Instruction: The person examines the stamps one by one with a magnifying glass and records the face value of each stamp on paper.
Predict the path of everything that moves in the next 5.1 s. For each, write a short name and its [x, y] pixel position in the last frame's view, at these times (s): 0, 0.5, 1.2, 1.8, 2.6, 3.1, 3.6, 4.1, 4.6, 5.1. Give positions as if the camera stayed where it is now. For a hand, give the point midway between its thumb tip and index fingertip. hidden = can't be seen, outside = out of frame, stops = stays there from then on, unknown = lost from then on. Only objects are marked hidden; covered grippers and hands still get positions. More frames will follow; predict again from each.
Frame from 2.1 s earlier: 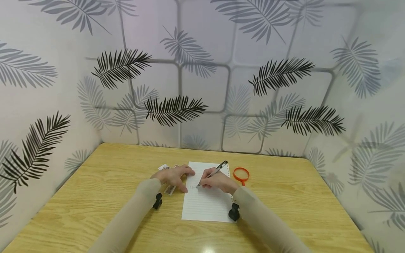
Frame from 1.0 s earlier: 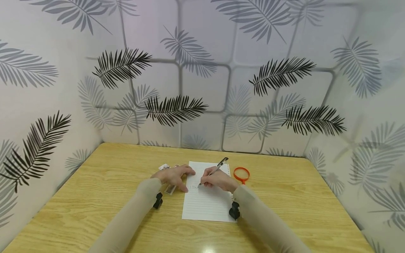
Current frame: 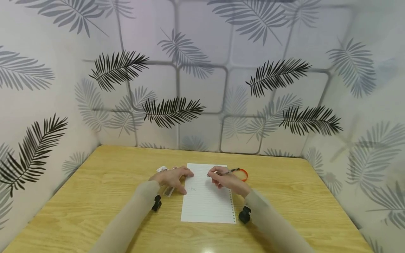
black and clear pen: [227, 173] [232, 175] [227, 184] [232, 180] [247, 180] [256, 184] [259, 186] [258, 185] [258, 187] [260, 194]
right hand: [209, 171] [215, 169] [220, 165] [227, 167] [240, 166] [248, 170] [250, 173] [249, 176] [248, 176] [248, 172]

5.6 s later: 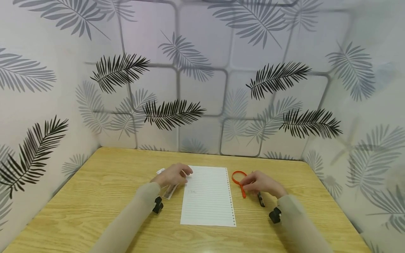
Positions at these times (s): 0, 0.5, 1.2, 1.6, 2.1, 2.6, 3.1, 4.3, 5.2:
orange magnifying glass: [240, 180] [239, 179] [238, 177] [232, 174] [219, 173] [204, 174] [195, 176] [184, 176] [182, 175]
left hand: [192, 173] [187, 171] [178, 171] [174, 171] [177, 169] [179, 167] stops
right hand: [240, 182] [237, 185] [236, 183] [231, 181] [221, 180] [208, 181] [200, 182] [192, 182] [190, 181]

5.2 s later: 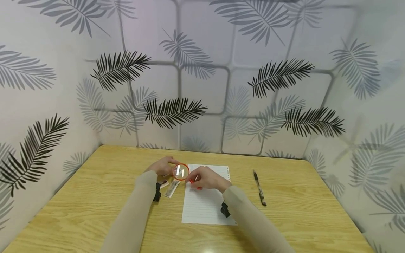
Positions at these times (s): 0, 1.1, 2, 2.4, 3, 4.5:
orange magnifying glass: [183, 174] [185, 174] [189, 171] [200, 169] [219, 171] [237, 177]
left hand: [182, 166] [182, 166] [183, 165] [184, 161] [195, 169] [196, 179]
right hand: [191, 180] [193, 180] [195, 178] [202, 176] [216, 176] [234, 181]

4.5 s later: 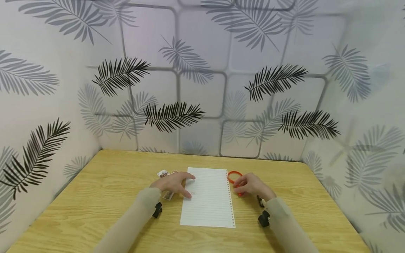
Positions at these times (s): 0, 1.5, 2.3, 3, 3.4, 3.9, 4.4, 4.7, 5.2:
black and clear pen: [260, 201] [260, 201] [260, 201] [257, 190] [257, 189] [252, 183] [241, 177] [243, 177] [241, 173]
right hand: [232, 184] [241, 180] [249, 180] [249, 181] [249, 179] [246, 172] [239, 171] [236, 172] [231, 171]

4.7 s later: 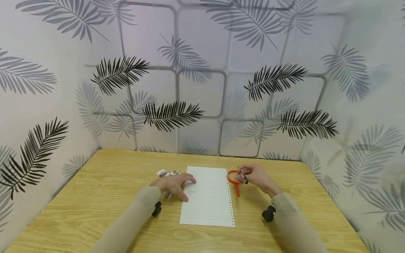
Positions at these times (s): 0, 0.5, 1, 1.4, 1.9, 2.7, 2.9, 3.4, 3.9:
black and clear pen: [243, 176] [241, 173] [231, 175] [225, 175] [219, 175] [217, 178] stops
right hand: [235, 171] [230, 171] [217, 169] [208, 173] [204, 177] [205, 180] [205, 181] [205, 180] [204, 183]

